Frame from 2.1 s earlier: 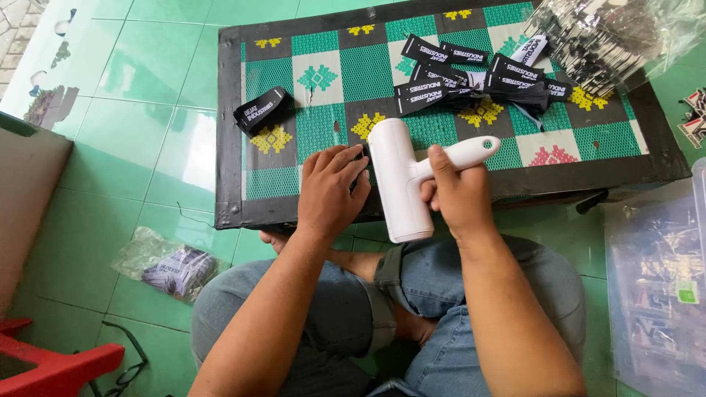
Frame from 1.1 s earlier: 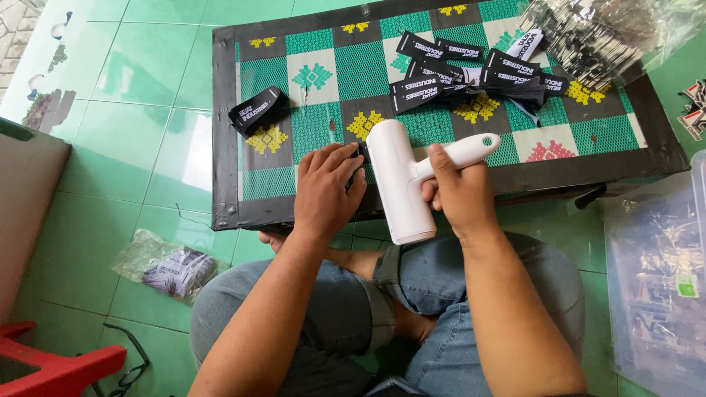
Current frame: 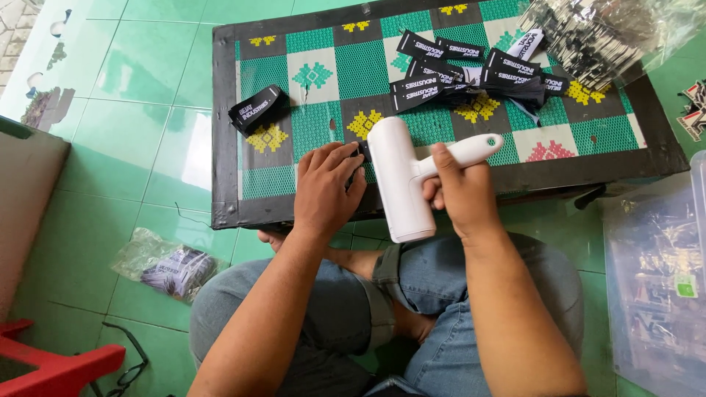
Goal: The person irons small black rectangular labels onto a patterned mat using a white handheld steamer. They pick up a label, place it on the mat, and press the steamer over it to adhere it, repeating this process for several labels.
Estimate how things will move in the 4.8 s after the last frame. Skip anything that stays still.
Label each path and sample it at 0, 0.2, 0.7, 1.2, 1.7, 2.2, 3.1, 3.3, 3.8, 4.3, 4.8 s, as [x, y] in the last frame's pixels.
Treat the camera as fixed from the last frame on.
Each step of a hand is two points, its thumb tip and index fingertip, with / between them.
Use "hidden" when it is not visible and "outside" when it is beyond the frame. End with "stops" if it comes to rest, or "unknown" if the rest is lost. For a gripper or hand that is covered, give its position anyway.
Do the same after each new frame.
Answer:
white handheld roller (steamer): [408, 176] [410, 177] [439, 160] [432, 160] [433, 157] [459, 138] [447, 153] [431, 161] [387, 189] [417, 183] [429, 181]
black fabric label with white back: [364, 149] [366, 151] [344, 135] [355, 152] [360, 156] [395, 196] [370, 159] [368, 157] [352, 159] [365, 162] [367, 161]
left hand: [361, 169]/[363, 158] [361, 170]/[362, 159] [365, 172]/[354, 154] [369, 170]/[353, 141] [373, 175]/[353, 146] [396, 195]/[399, 189] [353, 182]/[352, 164] [350, 180]/[351, 164] [345, 176]/[351, 164] [350, 184]/[351, 168] [350, 183]/[351, 167]
right hand: [439, 142]/[430, 172] [438, 142]/[429, 176] [482, 130]/[467, 159] [477, 132]/[460, 160] [477, 132]/[462, 155] [519, 119]/[495, 147] [502, 125]/[482, 149] [478, 132]/[465, 153] [415, 157]/[408, 182] [454, 156]/[443, 179] [464, 149]/[455, 173]

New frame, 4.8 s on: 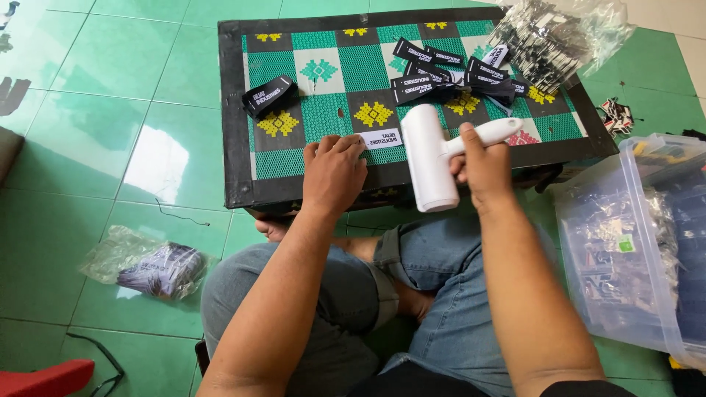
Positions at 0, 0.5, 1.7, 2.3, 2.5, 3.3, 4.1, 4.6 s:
white handheld roller (steamer): [435, 156] [457, 138] [449, 146] [425, 162] [418, 163] [435, 155] [427, 158] [441, 157]
black fabric label with white back: [378, 140] [377, 138] [389, 127] [385, 134] [379, 135] [391, 139] [384, 137] [391, 141]
left hand: [363, 161]/[363, 147] [370, 159]/[368, 144] [385, 159]/[381, 142] [390, 164]/[393, 147] [385, 161]/[384, 149] stops
right hand: [465, 126]/[457, 148] [504, 119]/[484, 144] [494, 127]/[477, 142] [465, 138]/[453, 157] [451, 140]/[440, 158] [471, 130]/[458, 154] [456, 131]/[447, 157] [474, 132]/[462, 153]

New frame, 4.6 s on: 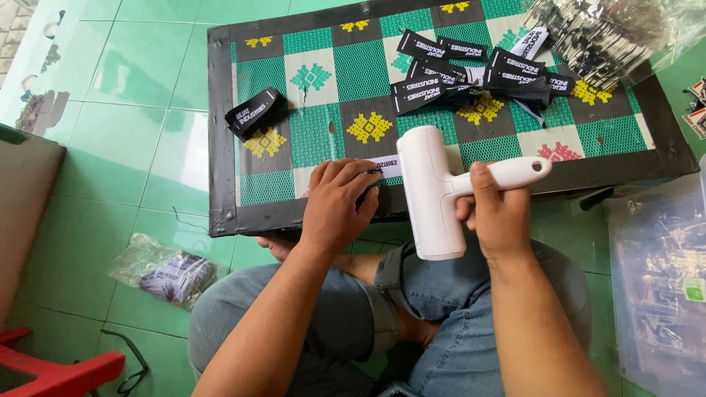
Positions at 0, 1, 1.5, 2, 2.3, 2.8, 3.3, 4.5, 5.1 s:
white handheld roller (steamer): [437, 191] [423, 199] [465, 172] [467, 169] [466, 170] [503, 145] [510, 142] [462, 171] [413, 187]
black fabric label with white back: [382, 168] [375, 165] [397, 195] [261, 111] [256, 109] stops
black fabric label: [418, 96] [418, 96] [418, 96] [418, 96] [418, 96] [418, 96] [425, 90] [383, 156] [365, 168]
left hand: [375, 189]/[379, 176] [379, 189]/[380, 178] [384, 212]/[386, 207] [252, 120]/[247, 111] [262, 117]/[230, 86] [301, 110]/[286, 78] [404, 106]/[407, 99] [373, 190]/[373, 165] [365, 181]/[366, 169]
right hand: [479, 162]/[464, 186] [454, 166]/[443, 194] [528, 150]/[503, 167] [526, 153]/[502, 169] [527, 149]/[503, 167] [579, 136]/[526, 163] [587, 131]/[538, 172] [528, 140]/[492, 165] [450, 150]/[437, 175]

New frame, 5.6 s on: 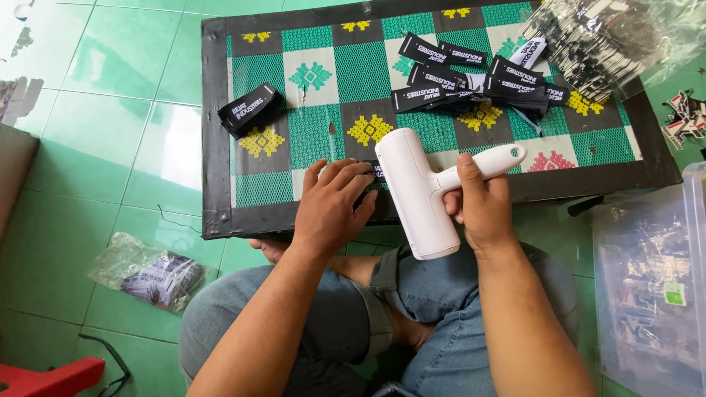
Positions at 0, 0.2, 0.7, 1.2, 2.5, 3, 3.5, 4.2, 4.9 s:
right hand: [465, 154]/[449, 183] [459, 156]/[443, 185] [472, 159]/[456, 194] [455, 161]/[440, 203] [467, 163]/[453, 192] [446, 168]/[434, 193] [452, 168]/[437, 193] [463, 167]/[448, 194] [464, 162]/[451, 193]

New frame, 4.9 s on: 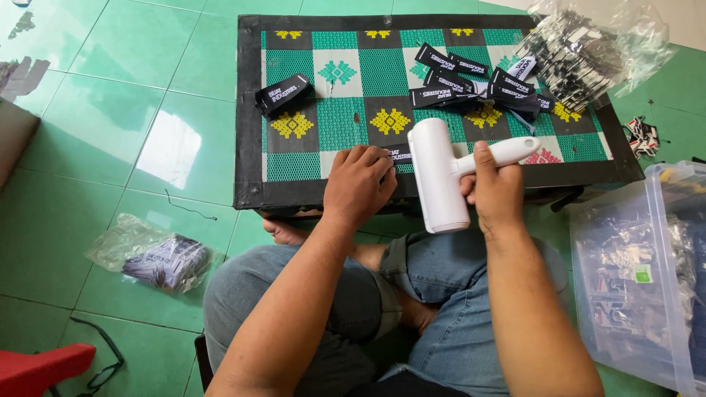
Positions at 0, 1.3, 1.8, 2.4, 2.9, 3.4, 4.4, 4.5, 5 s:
white handheld roller (steamer): [443, 172] [428, 174] [451, 172] [427, 172] [452, 171] [448, 167] [442, 168] [430, 172] [455, 171]
right hand: [481, 143]/[467, 172] [460, 144]/[447, 174] [485, 142]/[472, 171] [461, 143]/[449, 170] [486, 141]/[473, 172] [489, 137]/[474, 163] [481, 142]/[468, 166] [465, 144]/[453, 170] [491, 143]/[479, 170]

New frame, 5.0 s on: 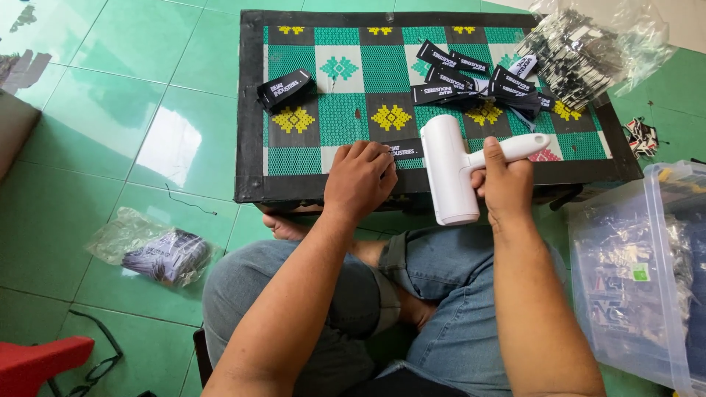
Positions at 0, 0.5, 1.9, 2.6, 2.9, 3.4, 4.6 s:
white handheld roller (steamer): [455, 167] [428, 170] [460, 161] [460, 159] [461, 159] [461, 161] [453, 150]
black fabric label: [399, 150] [390, 151] [403, 148] [371, 140] [379, 141] [390, 142] [397, 138]
left hand: [392, 166]/[391, 162] [392, 167]/[390, 161] [395, 169]/[391, 151] [398, 166]/[390, 154] [392, 161]/[385, 139] [393, 167]/[391, 142] [385, 160]/[388, 146]
right hand: [491, 139]/[478, 166] [461, 140]/[450, 166] [505, 139]/[487, 162] [508, 140]/[486, 163] [508, 141]/[487, 162] [506, 143]/[488, 161] [485, 117]/[475, 140]

